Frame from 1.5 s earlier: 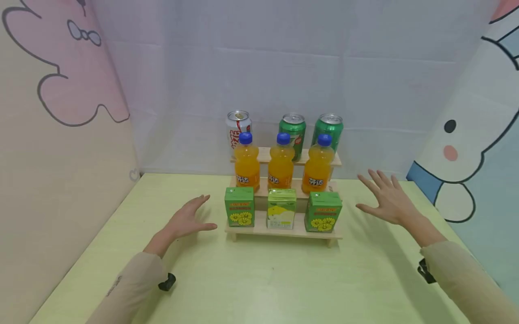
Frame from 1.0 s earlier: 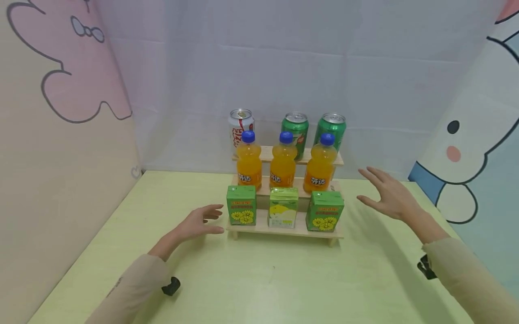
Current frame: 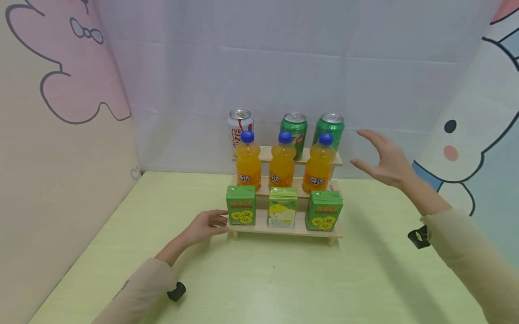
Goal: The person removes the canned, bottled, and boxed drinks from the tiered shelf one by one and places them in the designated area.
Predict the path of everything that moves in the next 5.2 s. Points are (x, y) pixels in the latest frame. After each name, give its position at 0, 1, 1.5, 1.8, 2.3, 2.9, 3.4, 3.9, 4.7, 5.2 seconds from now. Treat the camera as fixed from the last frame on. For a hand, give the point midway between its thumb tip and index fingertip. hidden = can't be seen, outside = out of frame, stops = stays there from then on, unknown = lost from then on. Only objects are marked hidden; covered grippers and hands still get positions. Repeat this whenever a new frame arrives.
white and red soda can: (240, 132) (240, 132) (240, 132) (240, 132) (240, 132) (240, 132) (240, 130) (240, 131) (242, 131) (247, 123)
right hand: (352, 146) (293, 123) (266, 117) (249, 115) (237, 111) (231, 114) (232, 118) (231, 119) (234, 120) (238, 112)

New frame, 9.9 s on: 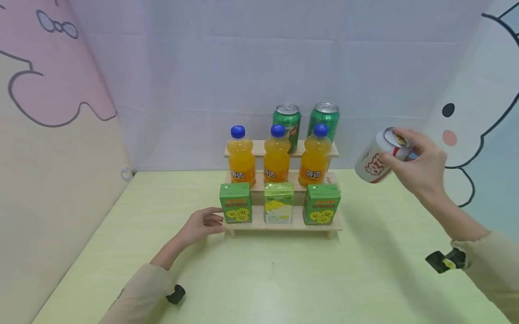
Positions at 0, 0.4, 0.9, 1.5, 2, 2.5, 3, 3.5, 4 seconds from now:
white and red soda can: (383, 156) (378, 166) (376, 173) (369, 179) (363, 182) (361, 185) stops
right hand: (387, 141) (382, 154) (379, 160) (370, 167) (364, 172) (360, 174) stops

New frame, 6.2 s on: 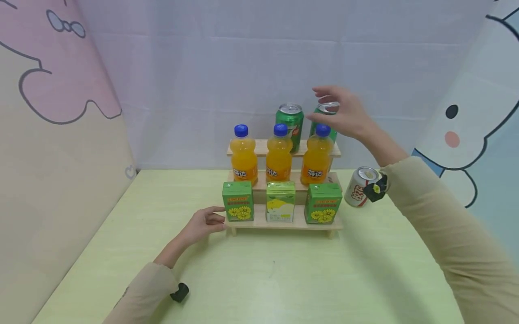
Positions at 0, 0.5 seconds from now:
right hand: (309, 102) (288, 101)

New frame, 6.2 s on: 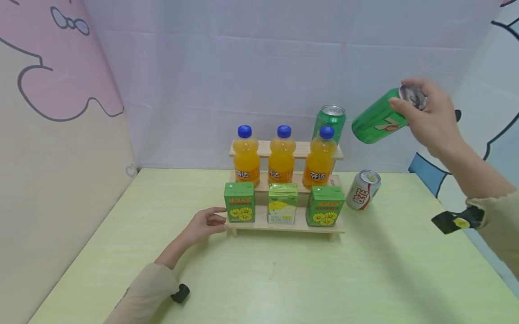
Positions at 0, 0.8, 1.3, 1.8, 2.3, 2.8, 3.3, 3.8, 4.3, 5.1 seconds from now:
green 7Up can: (388, 115) (403, 140) (409, 157) (410, 172) (407, 187) (403, 197) (398, 202) stops
right hand: (395, 89) (410, 116) (418, 134) (416, 151) (410, 169) (403, 179) (398, 185) (394, 188) (394, 188) (393, 184)

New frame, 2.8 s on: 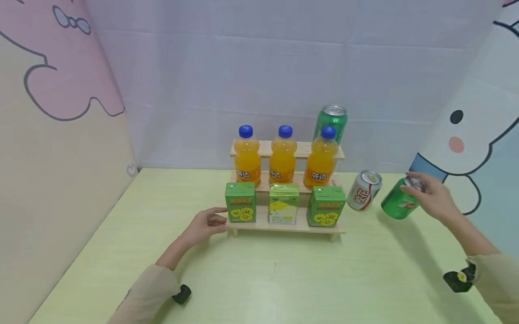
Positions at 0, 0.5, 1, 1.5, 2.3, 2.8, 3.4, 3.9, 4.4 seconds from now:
green 7Up can: (404, 197) (399, 203) stops
right hand: (404, 179) (399, 186) (395, 188) (395, 188) (394, 184) (389, 165) (365, 127) (349, 106) (335, 105)

